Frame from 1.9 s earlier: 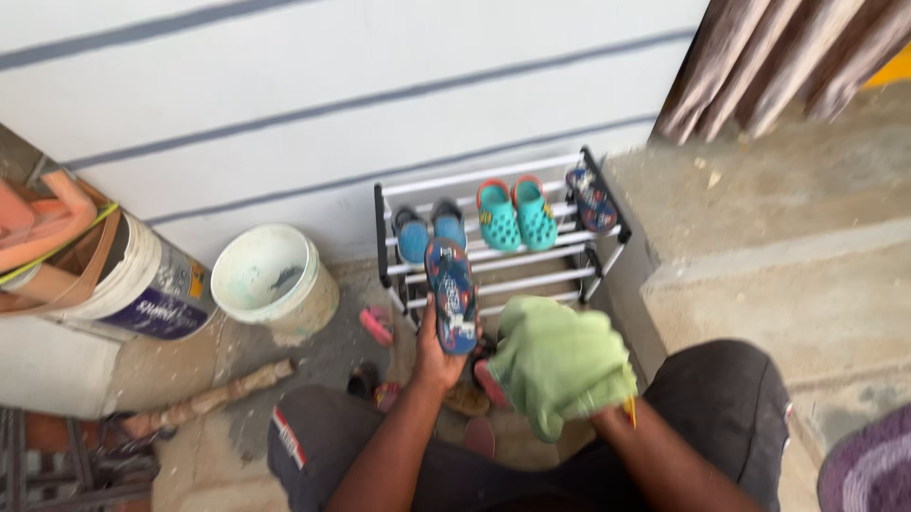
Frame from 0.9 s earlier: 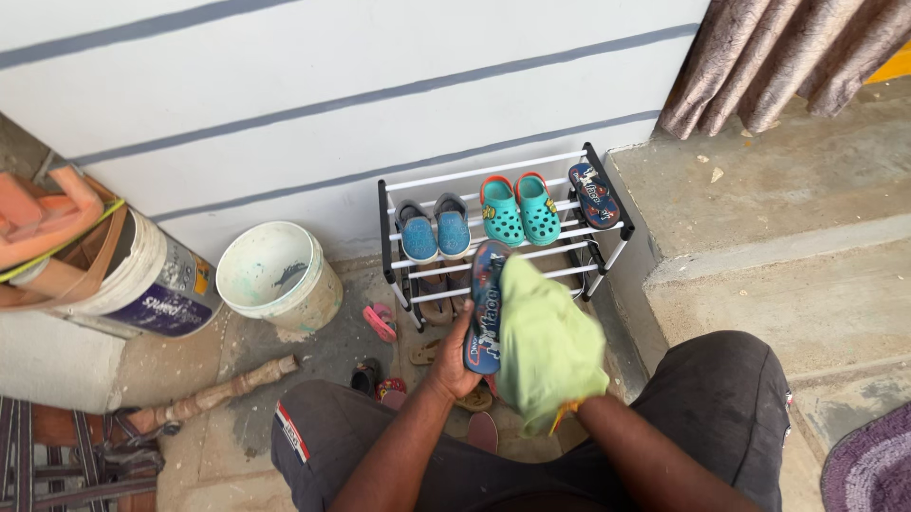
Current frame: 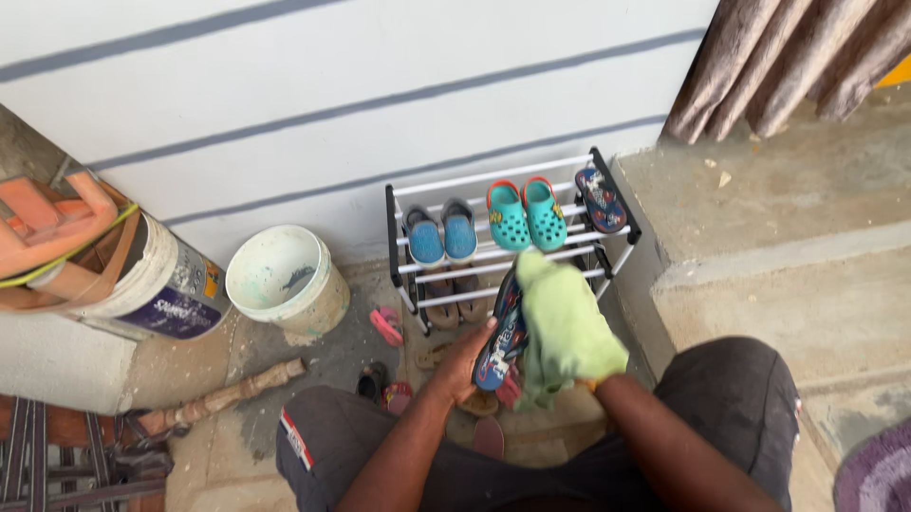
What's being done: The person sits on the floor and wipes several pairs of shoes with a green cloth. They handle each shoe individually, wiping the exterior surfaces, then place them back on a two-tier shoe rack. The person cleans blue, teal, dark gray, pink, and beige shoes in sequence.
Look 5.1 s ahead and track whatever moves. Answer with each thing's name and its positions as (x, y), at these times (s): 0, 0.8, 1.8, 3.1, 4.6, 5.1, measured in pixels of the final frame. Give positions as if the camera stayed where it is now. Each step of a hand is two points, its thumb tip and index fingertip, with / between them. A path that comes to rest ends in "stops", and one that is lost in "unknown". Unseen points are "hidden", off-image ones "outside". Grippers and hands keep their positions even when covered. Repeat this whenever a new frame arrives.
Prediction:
green cloth: (565, 327) (537, 359) (550, 367) (515, 432) (630, 431) (630, 431)
navy printed flip-flop: (501, 330) (493, 318) (474, 294) (461, 298) (528, 283) (544, 296)
left hand: (487, 323)/(510, 336) (483, 309)/(497, 313) (450, 297)/(477, 290) (438, 300)/(463, 295) (505, 268)/(529, 284) (529, 263)/(538, 292)
right hand: (522, 328)/(524, 282) (490, 358)/(499, 316) (488, 376)/(507, 333) (490, 382)/(481, 362) unknown

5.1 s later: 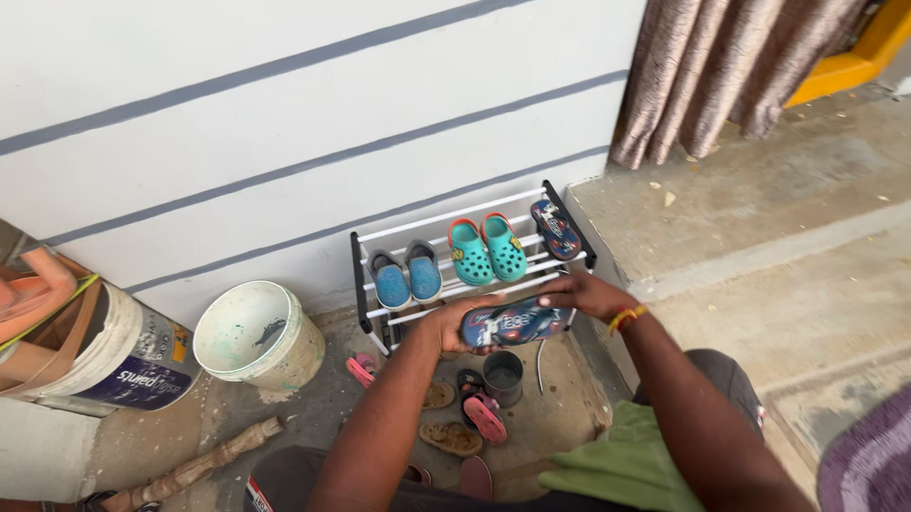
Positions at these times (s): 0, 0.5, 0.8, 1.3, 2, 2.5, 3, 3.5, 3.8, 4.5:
navy printed flip-flop: (514, 323) (543, 241) (534, 244) (527, 239) (528, 236) stops
teal clog with orange strap: (470, 253) (470, 253) (470, 253) (470, 253) (465, 246) (450, 250) stops
left hand: (497, 291)/(509, 319) (525, 296)/(521, 287) (551, 298)/(531, 271) (551, 296)/(534, 265) (520, 282)/(505, 242) (504, 283)/(493, 246) (497, 285)/(485, 256) (440, 405)/(418, 385) (446, 433)/(407, 412) (370, 436)/(352, 440)
right hand: (543, 298)/(534, 296) (561, 250)/(555, 250) (552, 249)/(547, 249) (548, 265)/(561, 259) (543, 263)/(563, 254) (531, 275)/(536, 254) (543, 272)/(541, 260) (522, 293)/(521, 272) (527, 305)/(526, 298) (537, 351)/(536, 337)

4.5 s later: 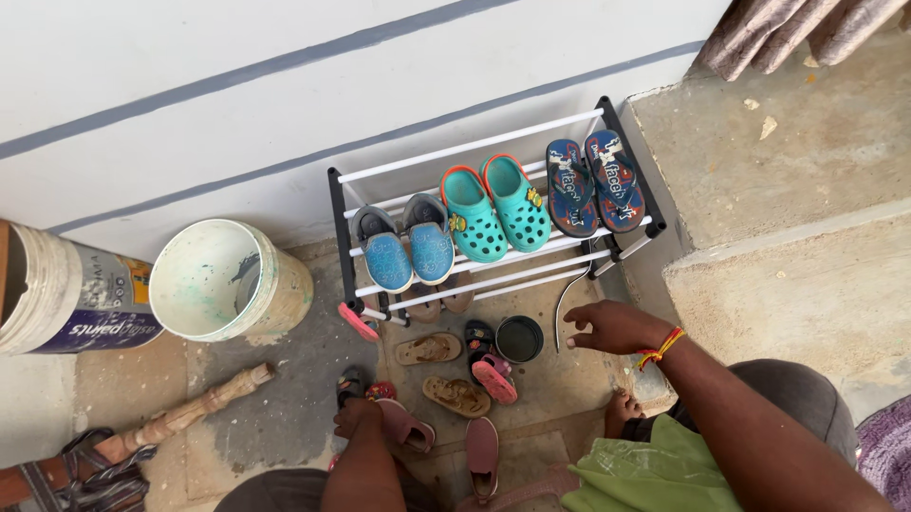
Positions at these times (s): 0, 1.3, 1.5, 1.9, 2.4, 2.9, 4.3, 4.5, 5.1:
green cloth: (648, 472) (648, 472) (648, 472) outside (695, 478) (595, 428) (595, 395) (614, 371) (566, 359)
dark gray clog: (353, 388) (465, 388) (452, 396) (465, 414) (460, 402) (532, 489) outside (474, 502) (495, 503)
left hand: (367, 398)/(349, 399) (445, 388)/(428, 401) (447, 394)/(432, 408) (451, 400)/(434, 408) (439, 390)/(427, 389) (549, 481)/(546, 465) (558, 486)/(541, 490) (496, 456)/(484, 455) (537, 466)/(503, 425)
right hand: (569, 344)/(568, 319) (788, 489)/(845, 446) outside outside/(734, 509) (825, 459)/(755, 445) (619, 371)/(602, 376) (551, 453)/(530, 429) (583, 405)/(560, 383) (535, 385)/(530, 340)

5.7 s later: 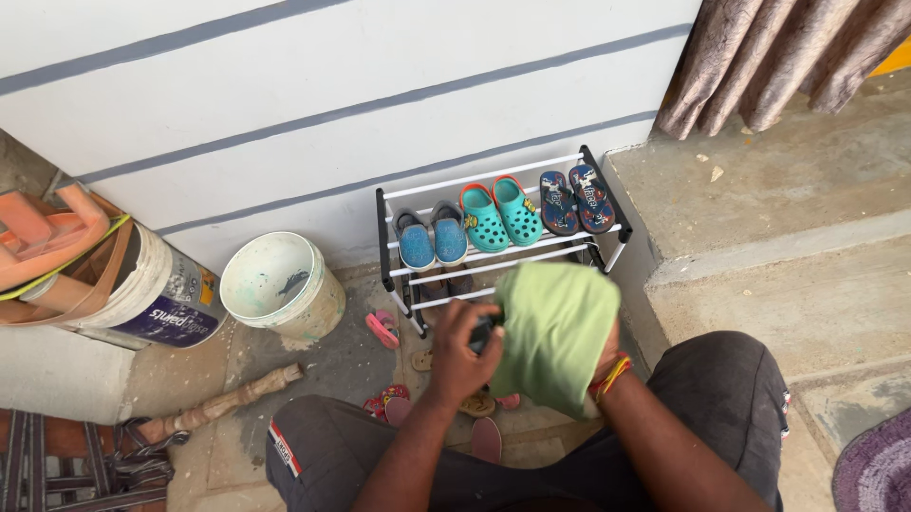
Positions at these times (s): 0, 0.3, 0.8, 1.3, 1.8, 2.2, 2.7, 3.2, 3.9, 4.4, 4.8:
green cloth: (555, 334) (558, 330) (550, 344) (539, 331) (549, 327) (527, 315) (539, 314) (605, 281) (549, 335) (562, 356) (529, 351)
dark gray clog: (484, 331) (477, 306) (501, 307) (489, 315) (462, 302) (478, 291) (488, 300) (471, 305) (495, 321) (466, 298) (498, 288)
left hand: (498, 333)/(493, 314) (505, 348)/(510, 330) (532, 368)/(541, 340) (458, 306)/(489, 298) (432, 300)/(464, 285) (474, 310)/(496, 295) (477, 309)/(492, 286) (436, 297)/(474, 282) (461, 309)/(498, 302) (431, 293)/(475, 282) (475, 300)/(500, 287)
right hand: (599, 285)/(550, 276) (563, 292)/(533, 299) (547, 312)/(521, 315) (525, 321)/(515, 310) (586, 285)/(554, 273) (502, 352)/(494, 329) (528, 311)/(524, 287) (623, 264)/(583, 242) (496, 358)/(504, 285) (525, 364)/(531, 301) (491, 362)/(498, 300)

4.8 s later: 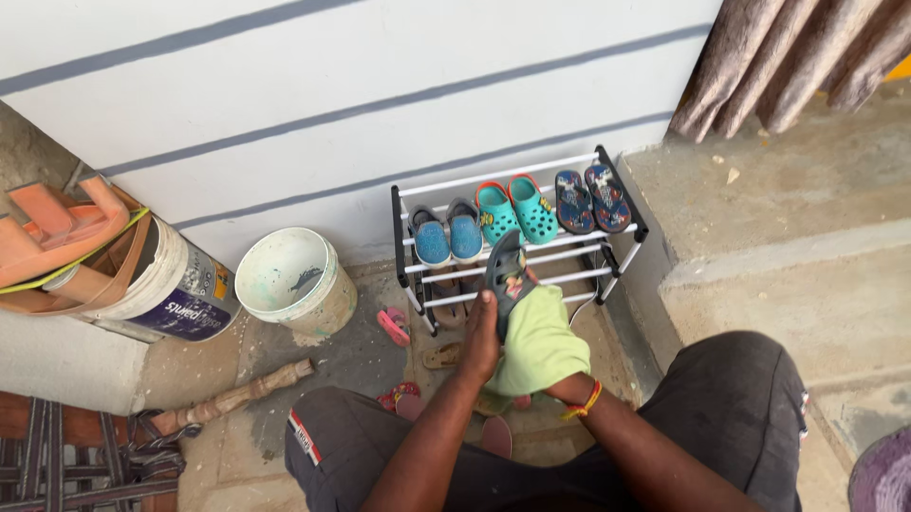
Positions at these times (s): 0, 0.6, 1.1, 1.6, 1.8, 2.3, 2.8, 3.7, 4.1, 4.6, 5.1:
green cloth: (538, 344) (542, 357) (576, 325) (576, 320) (575, 312) (610, 297) (543, 347) (577, 311) (552, 282) (562, 305) (555, 308)
dark gray clog: (507, 282) (499, 288) (517, 315) (522, 320) (527, 327) (511, 305) (506, 279) (488, 296) (505, 309) (505, 316) (494, 289)
left hand: (484, 294)/(508, 282) (470, 296)/(502, 292) (487, 303)/(508, 294) (507, 315)/(524, 299) (510, 319)/(526, 302) (499, 307)/(506, 285) (493, 307)/(499, 283) (460, 298)/(483, 288) (481, 304)/(511, 298) (492, 308)/(518, 301) (464, 294)/(495, 279)
right hand: (500, 356)/(506, 294) (499, 371)/(500, 337) (559, 293)/(558, 280) (546, 319)/(542, 298) (552, 283)/(550, 285) (579, 300)/(560, 269) (505, 341)/(498, 310) (580, 294)/(553, 288) (529, 298)/(524, 269) (534, 309)/(524, 279) (547, 310)/(543, 285)

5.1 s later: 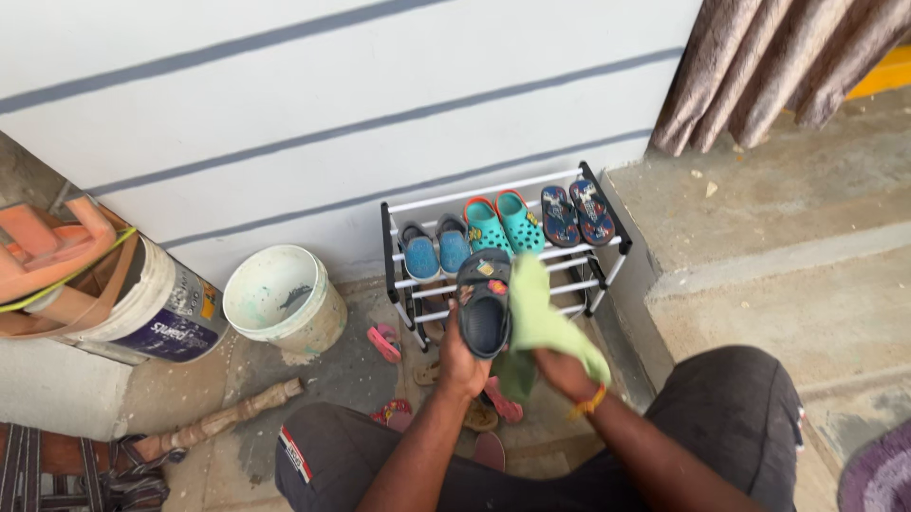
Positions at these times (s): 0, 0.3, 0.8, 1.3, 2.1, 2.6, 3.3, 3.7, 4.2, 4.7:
green cloth: (544, 320) (532, 324) (535, 338) (544, 340) (524, 307) (529, 321) (521, 338) (540, 295) (566, 390) (588, 341)
dark gray clog: (484, 302) (479, 294) (487, 281) (491, 283) (487, 248) (494, 259) (496, 275) (500, 298) (445, 287) (468, 326)
left hand: (454, 306)/(485, 292) (444, 301)/(476, 285) (464, 306)/(493, 284) (456, 297)/(499, 286) (453, 267)/(485, 257) (459, 265)/(490, 261) (463, 276)/(487, 271) (472, 283)/(495, 287) (423, 283)/(443, 283) (463, 335)/(463, 321)
right hand: (536, 322)/(531, 297) (529, 334)/(522, 315) (478, 359)/(488, 302) (474, 359)/(487, 320) (460, 324)/(479, 294) (466, 330)/(481, 299) (534, 277)/(524, 292) (547, 255)/(556, 283) (589, 288)/(581, 299) (616, 289)/(600, 293)

